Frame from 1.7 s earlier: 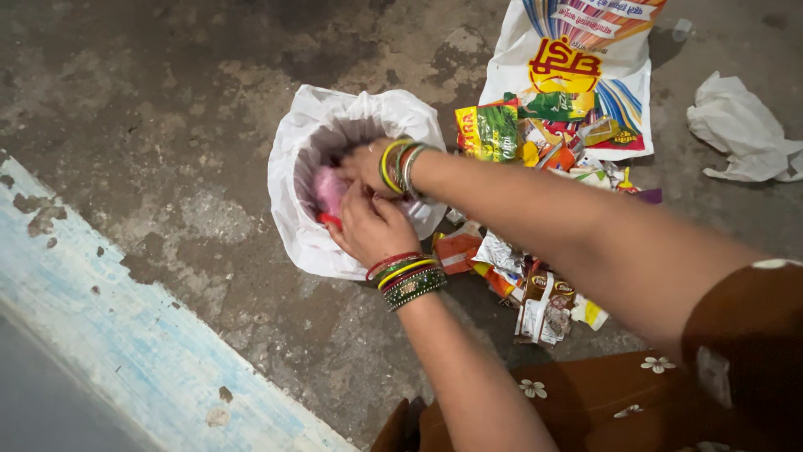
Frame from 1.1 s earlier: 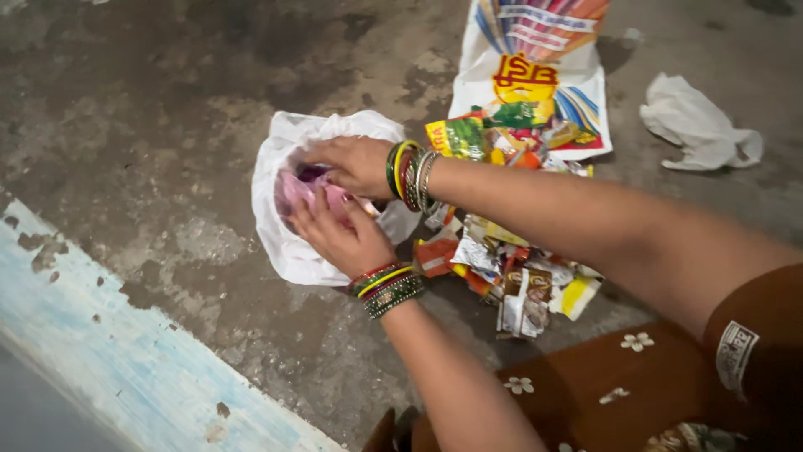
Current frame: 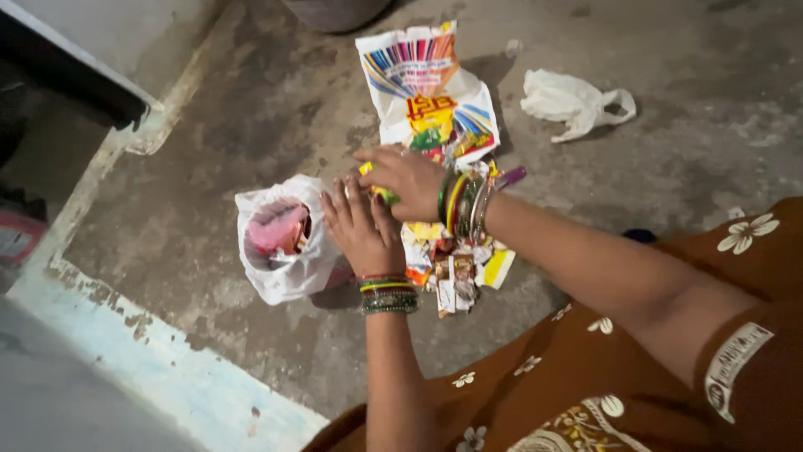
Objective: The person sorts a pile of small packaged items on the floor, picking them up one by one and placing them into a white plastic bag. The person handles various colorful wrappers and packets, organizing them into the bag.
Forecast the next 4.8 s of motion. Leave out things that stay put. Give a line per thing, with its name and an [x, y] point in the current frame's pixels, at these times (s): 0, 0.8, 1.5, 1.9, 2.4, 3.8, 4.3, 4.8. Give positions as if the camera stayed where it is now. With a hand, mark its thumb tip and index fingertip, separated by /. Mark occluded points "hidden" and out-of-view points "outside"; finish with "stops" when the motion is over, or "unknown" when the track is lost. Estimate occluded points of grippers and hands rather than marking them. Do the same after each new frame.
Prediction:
small purple and silver wrapper: [509, 177] [509, 177] [509, 177] [509, 177] [501, 196] [297, 175] [225, 257] [242, 257]
left hand: [377, 199]/[351, 177] [468, 187]/[450, 167] [499, 199]/[493, 200] [497, 213]/[495, 218] [499, 220]/[493, 213] [312, 185]/[318, 181] [198, 258]/[219, 245] [190, 257]/[207, 238]
right hand: [387, 204]/[359, 179] [475, 192]/[456, 174] [498, 211]/[493, 207] [498, 222]/[498, 219] [503, 211]/[499, 197] [307, 182]/[291, 182] [240, 263]/[234, 259] [254, 267]/[251, 266]

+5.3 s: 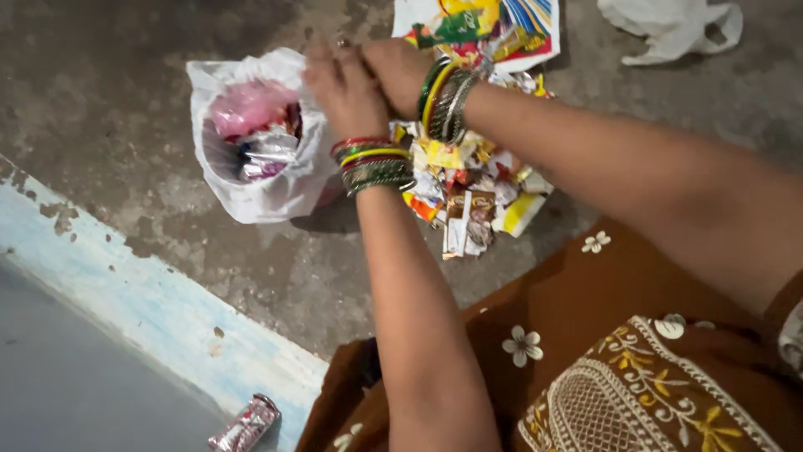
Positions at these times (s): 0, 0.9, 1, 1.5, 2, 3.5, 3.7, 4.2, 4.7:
small crumpled foil wrapper: hidden hidden hidden [415, 120] [216, 144] [279, 164] stops
left hand: [345, 59]/[320, 46] [489, 206]/[471, 204] [490, 215]/[469, 215] [405, 120]/[400, 111] [182, 148]/[203, 122] [462, 165]/[437, 154] [485, 184]/[463, 181] [497, 223]/[476, 206] [497, 210]/[456, 217]
right hand: [359, 86]/[355, 70] [495, 217]/[491, 205] [487, 221]/[490, 216] [416, 127]/[417, 124] [223, 141]/[216, 132] [448, 197]/[446, 183] [470, 216]/[467, 204] [487, 224]/[472, 208] [492, 211]/[494, 204]

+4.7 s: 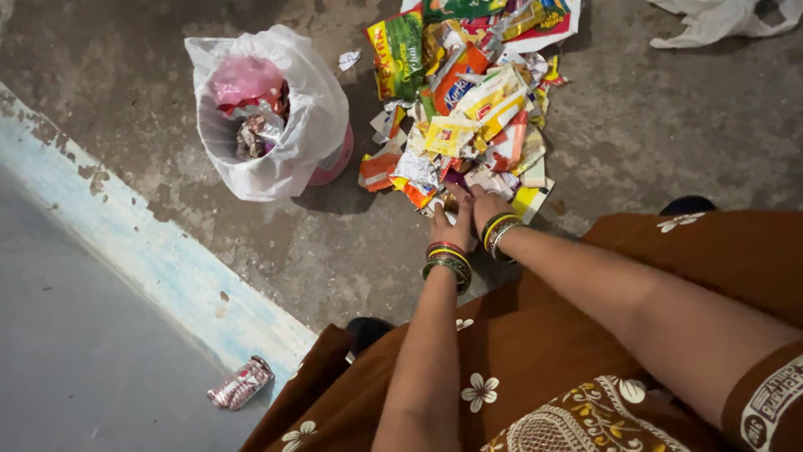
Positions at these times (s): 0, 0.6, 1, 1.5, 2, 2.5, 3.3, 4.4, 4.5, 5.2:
brown and white wrapper: [445, 205] [401, 159] [326, 126] [231, 103] [162, 109] [173, 121] [221, 132] [262, 133] [250, 130] [231, 135]
crumpled pink plastic bag: [245, 82] [245, 82] [245, 82] [245, 82] [245, 82] [245, 82] [245, 82] [245, 82] [245, 82] [244, 102]
left hand: [470, 200]/[435, 204] [439, 152]/[381, 148] [377, 114]/[289, 116] [286, 85]/[179, 100] [212, 89]/[116, 115] [213, 106]/[121, 120] [225, 125]/[195, 123] [232, 143]/[202, 132] stops
right hand: [469, 200]/[474, 192] [418, 172]/[417, 130] [344, 141]/[330, 81] [266, 120]/[231, 47] [204, 133]/[161, 67] [211, 134]/[157, 86] [266, 145]/[247, 118] [285, 151]/[274, 138] [285, 160]/[264, 139] [258, 133]/[240, 117]

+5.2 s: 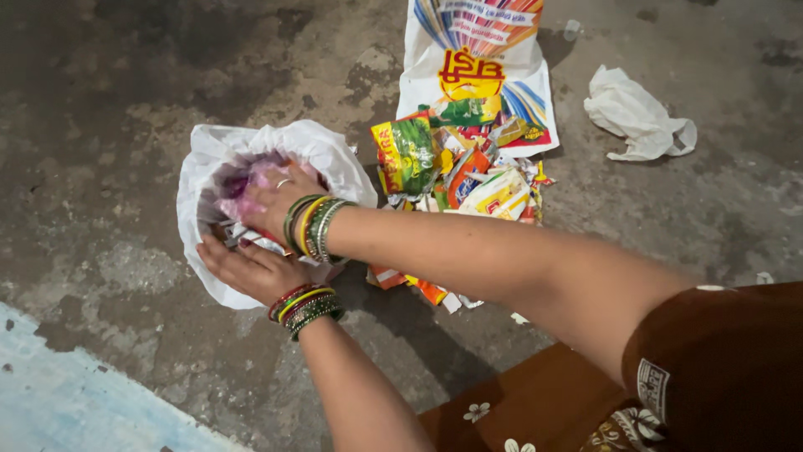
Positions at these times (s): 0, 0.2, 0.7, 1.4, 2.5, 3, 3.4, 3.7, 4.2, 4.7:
crumpled pink plastic bag: [251, 198] [255, 215] [260, 219] [267, 224] stops
left hand: [240, 245]/[200, 233] [240, 242]/[200, 230] [245, 238]/[202, 231] [253, 244]/[210, 238] [268, 241]/[219, 237] [428, 211]/[387, 184] [483, 198]/[448, 166] [524, 170]/[495, 131] [573, 94]/[563, 44] [532, 97]/[519, 57]
right hand: [270, 234]/[242, 214] [263, 247]/[249, 234] [252, 237]/[245, 227] [302, 264]/[268, 237] [376, 295]/[351, 250] [490, 236]/[490, 179] [527, 210]/[543, 149] [558, 177]/[576, 125] [576, 100]/[601, 68] [531, 105]/[550, 77]

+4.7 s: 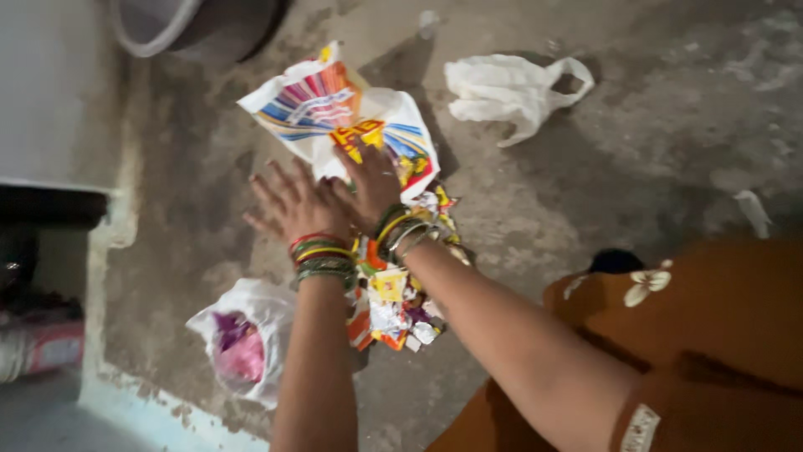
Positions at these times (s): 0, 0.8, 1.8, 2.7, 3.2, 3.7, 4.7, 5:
gold and silver wrapper: hidden hidden [377, 202] [359, 174] [212, 236] [120, 379] outside [139, 411]
left hand: [324, 183]/[294, 156] [361, 208]/[344, 194] [385, 217]/[381, 203] [386, 183]/[374, 164] [279, 232]/[249, 203] [200, 354]/[150, 337] [126, 424]/[91, 422] [172, 392]/[153, 385]
right hand: [333, 184]/[335, 144] [368, 208]/[368, 180] [377, 206]/[373, 203] [368, 178]/[359, 178] [256, 241]/[251, 207] [177, 358]/[170, 315] [105, 443]/[101, 410] [165, 400]/[168, 381]

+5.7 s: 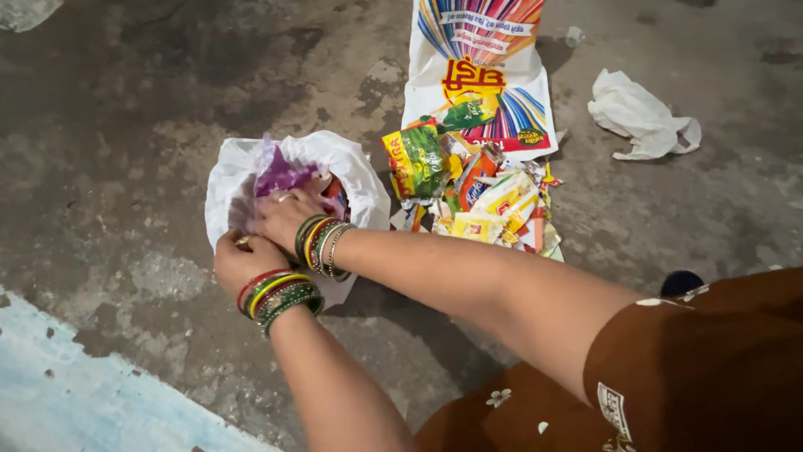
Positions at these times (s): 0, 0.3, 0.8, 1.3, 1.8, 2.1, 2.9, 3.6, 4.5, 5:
left hand: [252, 238]/[240, 234] [255, 227]/[233, 224] [248, 219]/[242, 222] [223, 224]/[233, 224] [225, 218]/[234, 216] [243, 191]/[236, 193] [448, 146]/[398, 102] [518, 87]/[472, 26] [476, 51]/[449, 1] [461, 109]/[437, 80]
right hand: [260, 236]/[257, 229] [283, 250]/[284, 228] [294, 254]/[276, 224] [279, 200]/[256, 162] [289, 250]/[259, 220] [306, 229]/[274, 187] [474, 177]/[441, 148] [521, 106]/[499, 72] [470, 58]/[460, 15] [462, 105]/[447, 71]

